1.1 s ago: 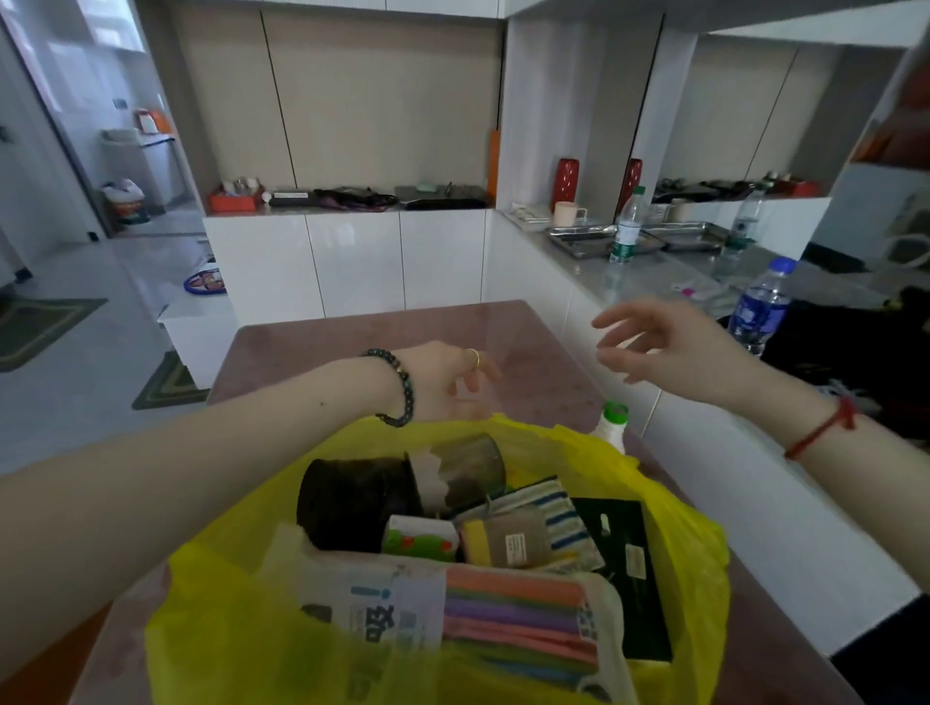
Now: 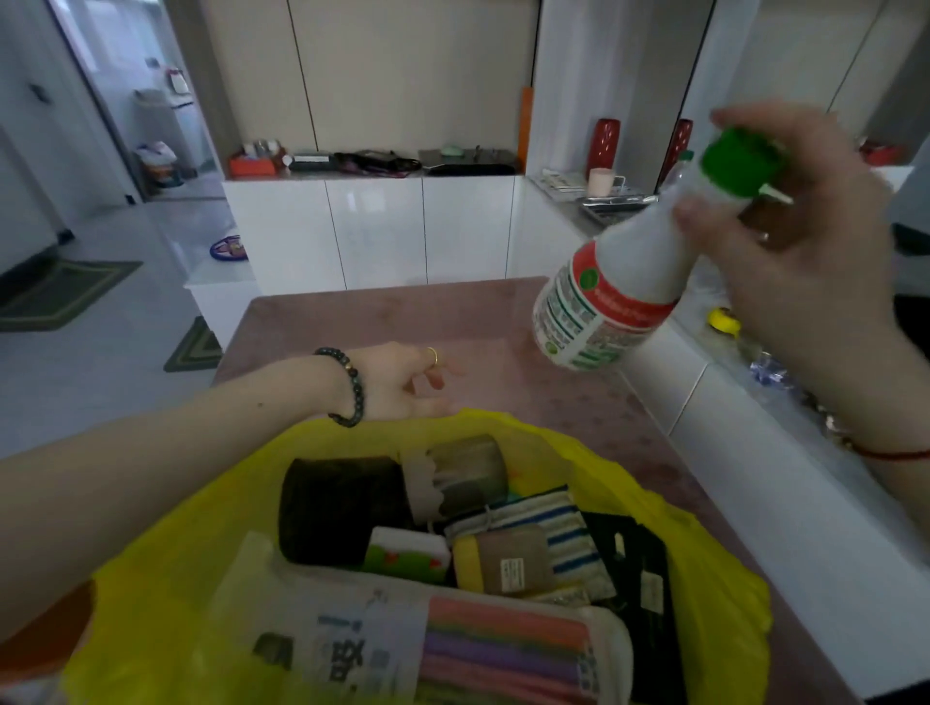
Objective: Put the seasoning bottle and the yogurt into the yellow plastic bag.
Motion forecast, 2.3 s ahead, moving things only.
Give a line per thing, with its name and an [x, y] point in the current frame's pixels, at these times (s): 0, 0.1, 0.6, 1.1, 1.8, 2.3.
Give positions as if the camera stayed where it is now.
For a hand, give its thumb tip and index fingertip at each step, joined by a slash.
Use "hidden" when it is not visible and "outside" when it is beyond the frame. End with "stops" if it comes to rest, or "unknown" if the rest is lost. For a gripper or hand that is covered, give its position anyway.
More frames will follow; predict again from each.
white yogurt bottle with green cap: [628, 279] [586, 289] [477, 588] [385, 416] stops
yellow plastic bag: [429, 567] [429, 567] [443, 658] outside [425, 531] [434, 460]
left hand: [462, 404]/[468, 371] [422, 414]/[426, 371] [188, 573]/[189, 487] [54, 409]/[37, 353] [108, 35]/[187, 43] [225, 153]/[254, 142]
right hand: [670, 197]/[706, 103] [633, 176]/[681, 40] [371, 621]/[316, 586] [477, 520]/[457, 417] [618, 166]/[626, 145] [559, 197]/[548, 203]

